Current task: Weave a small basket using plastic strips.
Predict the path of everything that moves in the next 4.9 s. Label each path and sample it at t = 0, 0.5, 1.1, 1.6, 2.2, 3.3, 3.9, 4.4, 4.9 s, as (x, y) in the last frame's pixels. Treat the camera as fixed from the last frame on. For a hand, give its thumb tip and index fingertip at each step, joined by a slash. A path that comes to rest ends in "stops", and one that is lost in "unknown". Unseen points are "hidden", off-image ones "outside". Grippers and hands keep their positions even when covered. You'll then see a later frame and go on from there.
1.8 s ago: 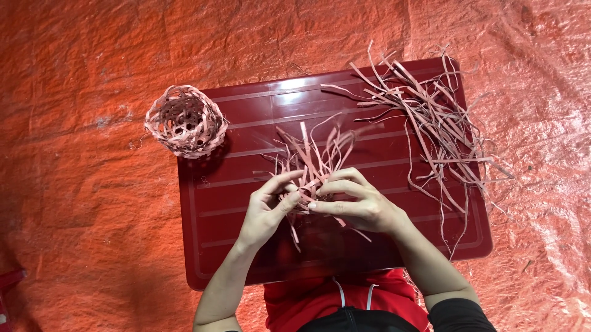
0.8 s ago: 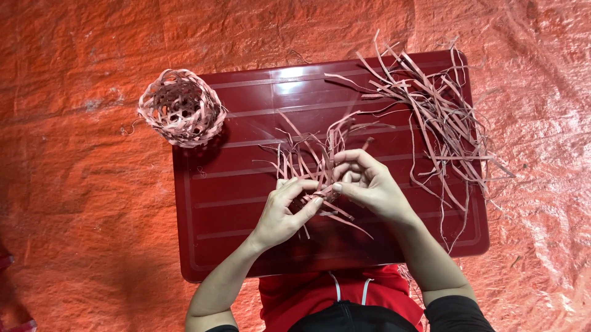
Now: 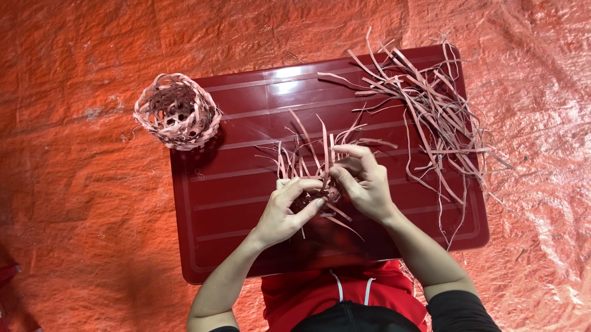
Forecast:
left hand: (322, 202)/(326, 185) (323, 199)/(326, 185) (317, 200)/(322, 184) (320, 202)/(327, 187) (314, 193)/(316, 180) (315, 196)/(318, 183) (316, 195)/(320, 181) (310, 190)/(311, 178) (309, 194)/(316, 179)
right hand: (332, 166)/(336, 146) (330, 175)/(316, 163) (338, 178)/(327, 182) (333, 181)/(322, 183) (322, 201)/(313, 184) (323, 185)/(317, 182) (320, 179)/(320, 175) (318, 197)/(312, 175) (314, 196)/(321, 183)

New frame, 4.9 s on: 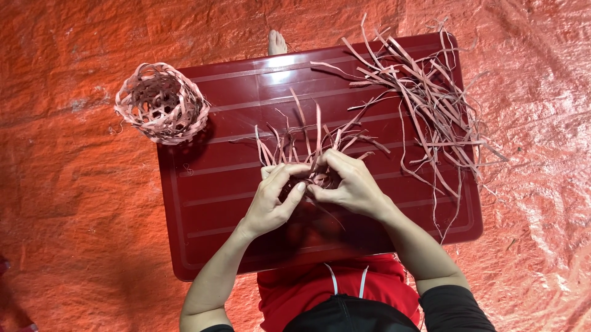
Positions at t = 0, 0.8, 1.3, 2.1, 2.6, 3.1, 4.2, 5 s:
right hand: (309, 186)/(316, 173) (316, 186)/(314, 173) (324, 168)/(318, 166) (321, 169)/(310, 167) (320, 169)/(311, 168) (320, 171)/(311, 173) (322, 176)/(307, 168) (321, 186)/(309, 185)

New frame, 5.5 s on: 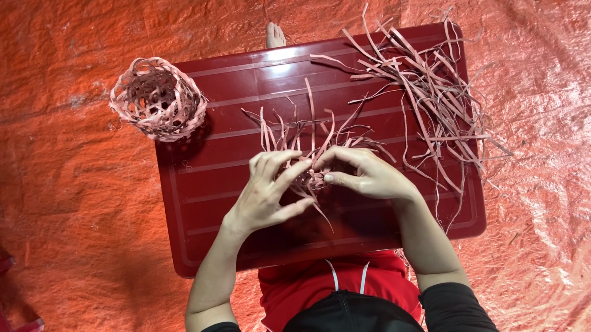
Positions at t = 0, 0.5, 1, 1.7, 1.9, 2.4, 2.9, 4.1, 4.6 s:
partly woven pink basket with loose strip ends: (305, 169) (306, 166) (307, 166) (305, 167) (305, 167) (302, 162) (302, 165) (301, 157) (300, 158)
left hand: (312, 199)/(311, 162) (311, 186)/(315, 166) (315, 182)/(311, 166) (301, 178)/(302, 177) (302, 178)/(303, 174) (300, 174)/(301, 171) (294, 175)/(297, 174) (276, 165)/(283, 165) (276, 162)/(286, 160)
right hand: (321, 176)/(312, 169) (322, 174)/(317, 169) (322, 174)/(317, 170) (323, 174)/(317, 166) (320, 174)/(309, 170) (315, 171)/(305, 161) (323, 170)/(315, 169) (323, 167)/(321, 146) (321, 174)/(317, 145)

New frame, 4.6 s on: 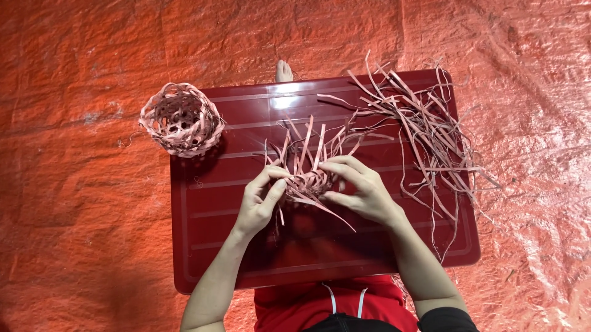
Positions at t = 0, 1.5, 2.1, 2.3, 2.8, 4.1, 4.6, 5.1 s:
left hand: (284, 180)/(292, 179) (302, 187)/(306, 168) (295, 188)/(301, 178) (295, 189)/(300, 178) (296, 188)/(297, 177) (287, 191)/(316, 179) (287, 194)/(312, 179) (290, 190)/(316, 179)
right hand: (324, 193)/(321, 167) (322, 191)/(323, 158) (321, 185)/(316, 174) (317, 184)/(316, 168) (323, 178)/(325, 169) (328, 177)/(325, 171) (324, 177)/(323, 172) (320, 178)/(324, 175)

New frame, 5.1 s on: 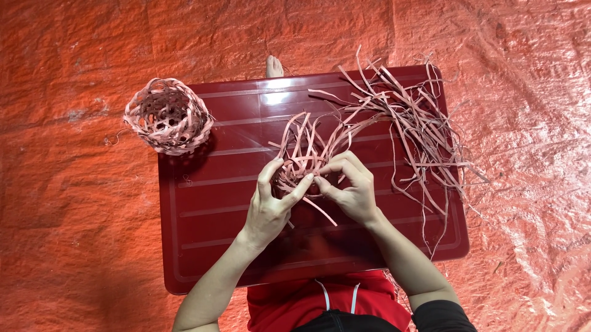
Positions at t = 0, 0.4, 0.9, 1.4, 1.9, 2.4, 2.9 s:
right hand: (316, 175)/(321, 172) (315, 177)/(321, 175) (314, 179)/(317, 173) (314, 179)/(316, 172) (313, 178)/(311, 174) (316, 179)/(307, 180) (315, 179)/(318, 171)

